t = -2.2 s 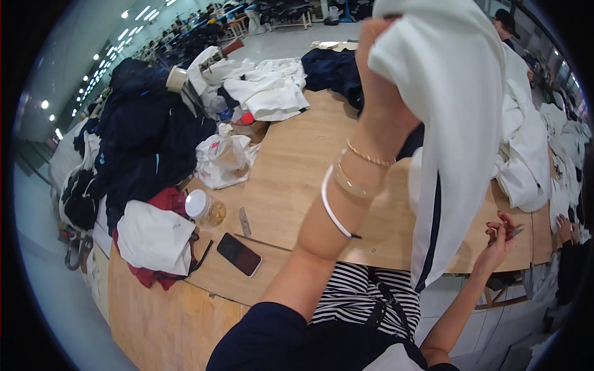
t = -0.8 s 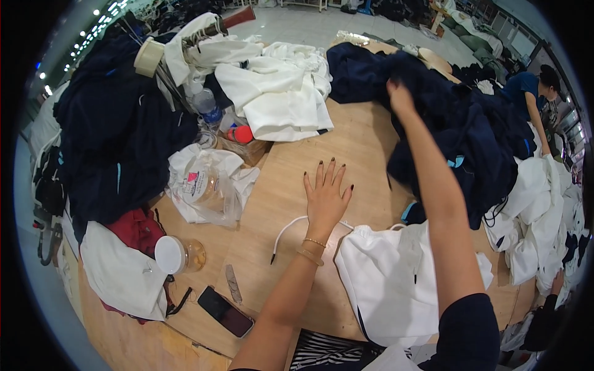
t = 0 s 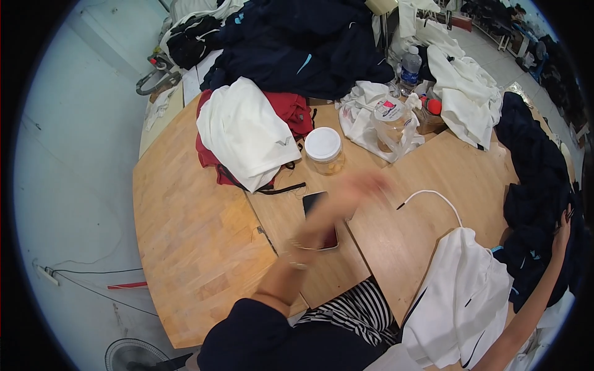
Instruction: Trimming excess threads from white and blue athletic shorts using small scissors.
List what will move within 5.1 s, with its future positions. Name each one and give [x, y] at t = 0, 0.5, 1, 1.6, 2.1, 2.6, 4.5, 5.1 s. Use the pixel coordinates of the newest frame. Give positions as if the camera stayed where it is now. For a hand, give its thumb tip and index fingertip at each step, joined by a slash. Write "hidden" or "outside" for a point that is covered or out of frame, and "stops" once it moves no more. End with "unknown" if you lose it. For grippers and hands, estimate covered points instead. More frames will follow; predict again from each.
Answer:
white drawstring shorts: [457, 297] [457, 297] [457, 297] [457, 297] [457, 297] [475, 324] [424, 328] [416, 324]
folded white shorts with navy stripe: [246, 132] [232, 131] [160, 168] [513, 61] [477, 118] stops
small red thread scissors: hidden hidden hidden [558, 246] [495, 351] [537, 286] [499, 334] [476, 325]
heap of navy shorts: [536, 190] [534, 194] [538, 201] [520, 308] stops
left hand: [367, 196]/[365, 196] [210, 148]/[203, 155] [92, 106]/[109, 87] [502, 8]/[482, 0] [477, 199]/[477, 193] [525, 274]/[525, 266] [426, 297]/[427, 284] [420, 307]/[425, 295]
right hand: [569, 210]/[568, 197] [563, 217]/[563, 203] [552, 208]/[557, 202] [561, 238]/[564, 225] [498, 344]/[500, 337] [524, 290]/[522, 289] [493, 332]/[496, 328] [470, 322]/[475, 314]

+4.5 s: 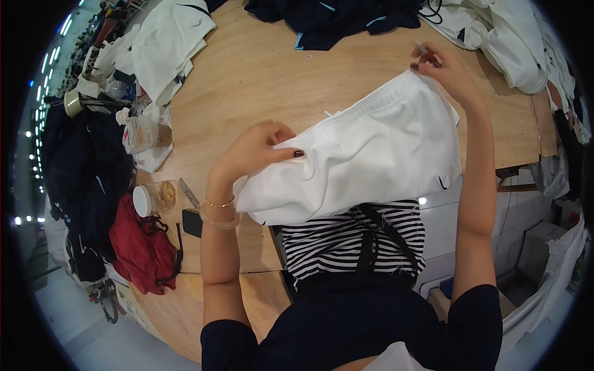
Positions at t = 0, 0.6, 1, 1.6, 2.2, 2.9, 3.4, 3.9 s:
white drawstring shorts: [362, 158] [351, 166] [354, 153] [357, 147] [356, 151] [326, 95] outside [378, 55]
small red thread scissors: [428, 56] [388, 87] [381, 74] [395, 126] [383, 125] [470, 106] [386, 55] hidden
left hand: [296, 152]/[290, 143] [305, 165]/[301, 150] [324, 153]/[333, 134] [341, 128]/[347, 99] [342, 133]/[350, 99] [255, 11]/outside unknown
right hand: [419, 64]/[416, 58] [375, 96]/[369, 85] [374, 88]/[367, 73] [383, 136]/[396, 121] [375, 135]/[390, 121] [438, 101]/[458, 89] [396, 44]/[350, 0] unknown

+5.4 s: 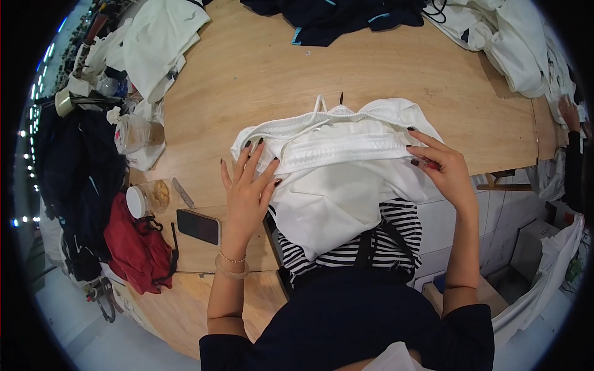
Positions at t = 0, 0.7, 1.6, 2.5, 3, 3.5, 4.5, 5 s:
white drawstring shorts: [336, 172] [334, 158] hidden [494, 7] stops
small red thread scissors: [427, 161] [421, 145] hidden [427, 55] [432, 56] [433, 57] [432, 12] outside
left hand: [273, 181]/[277, 163] [265, 184]/[267, 166] [328, 206]/[342, 199] [333, 209]/[331, 216] [338, 197]/[334, 198] [382, 4]/outside outside outside
right hand: [424, 167]/[413, 149] [414, 151]/[408, 143] unknown

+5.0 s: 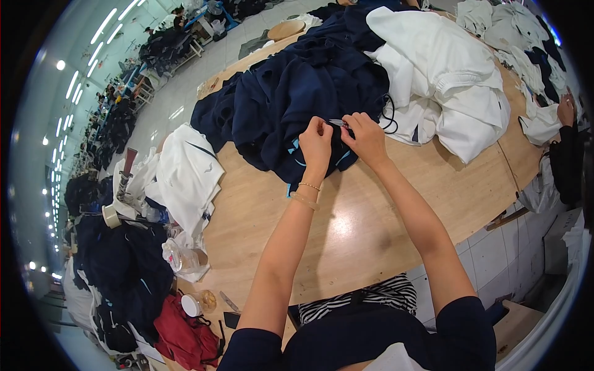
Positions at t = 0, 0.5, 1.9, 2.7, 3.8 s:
small red thread scissors: [342, 123] [343, 119] [380, 237] [466, 95] [400, 281]
navy shorts with light blue stripes: [311, 97] [311, 97] [320, 230] [298, 299] [336, 270]
left hand: [326, 123]/[323, 126] [327, 125]/[325, 128] [335, 270]/[335, 257] [176, 237]/[186, 222] [283, 293]/[283, 282]
right hand: [346, 128]/[347, 119] [347, 124]/[352, 117] [379, 239]/[371, 231] [444, 120]/[434, 113] [401, 270]/[393, 263]

